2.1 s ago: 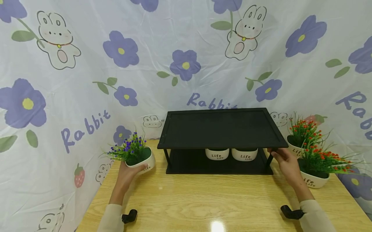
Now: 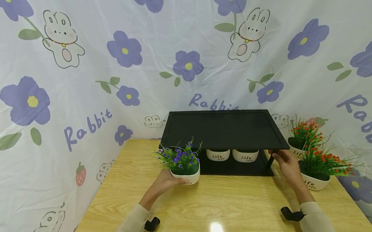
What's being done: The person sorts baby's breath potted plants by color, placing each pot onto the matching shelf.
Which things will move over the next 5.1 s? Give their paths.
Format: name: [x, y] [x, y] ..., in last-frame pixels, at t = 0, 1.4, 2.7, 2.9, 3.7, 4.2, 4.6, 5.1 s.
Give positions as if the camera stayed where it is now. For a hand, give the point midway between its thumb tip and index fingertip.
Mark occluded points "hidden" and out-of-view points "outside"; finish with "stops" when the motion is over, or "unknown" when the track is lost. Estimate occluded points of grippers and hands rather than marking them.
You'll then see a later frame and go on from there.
white pot with purple flowers: [185, 168] [193, 166] [193, 154] stops
left hand: [182, 171] [187, 162] [186, 148] [186, 146] [186, 147] [180, 150] [176, 155] [165, 155]

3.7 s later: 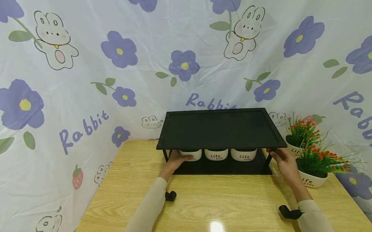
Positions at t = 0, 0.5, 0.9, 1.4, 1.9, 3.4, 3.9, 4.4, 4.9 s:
left hand: [184, 147] [178, 150] [174, 156] [163, 156] [163, 150] stops
right hand: [262, 147] [262, 147] [262, 148] [262, 147] [262, 147] [313, 175] unknown

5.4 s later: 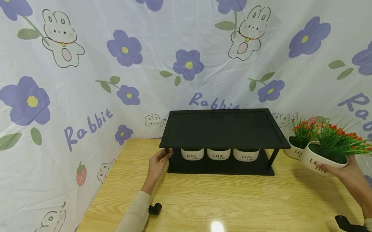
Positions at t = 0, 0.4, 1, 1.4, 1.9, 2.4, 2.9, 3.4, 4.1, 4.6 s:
white pot with red flowers: [328, 153] [329, 131] [288, 113] [258, 106] [224, 101] [199, 103] [188, 109] [189, 113] stops
right hand: [326, 151] [323, 126] [286, 110] [257, 105] [219, 101] [196, 105] [187, 108] [187, 113] [190, 114] [209, 111]

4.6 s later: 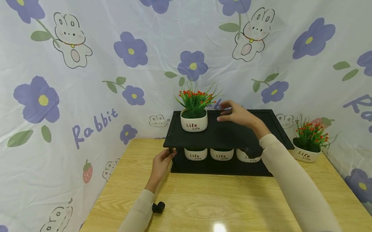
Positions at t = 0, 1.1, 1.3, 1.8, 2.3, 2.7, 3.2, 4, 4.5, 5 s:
white pot with red flowers: [306, 145] [306, 145] [306, 145] [306, 145] [306, 145] [306, 145] [306, 145] [309, 149] [312, 146] [320, 135]
right hand: [213, 111] [283, 119] [295, 127] [314, 145] [318, 149] [315, 148] [302, 143] [306, 148] [306, 143] [315, 134]

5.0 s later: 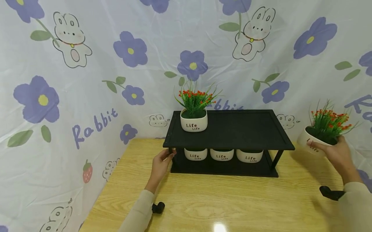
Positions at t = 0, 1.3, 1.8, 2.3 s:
white pot with red flowers: [320, 136] [293, 106] [267, 105] hidden
right hand: [316, 134] [290, 104] [262, 102] unknown

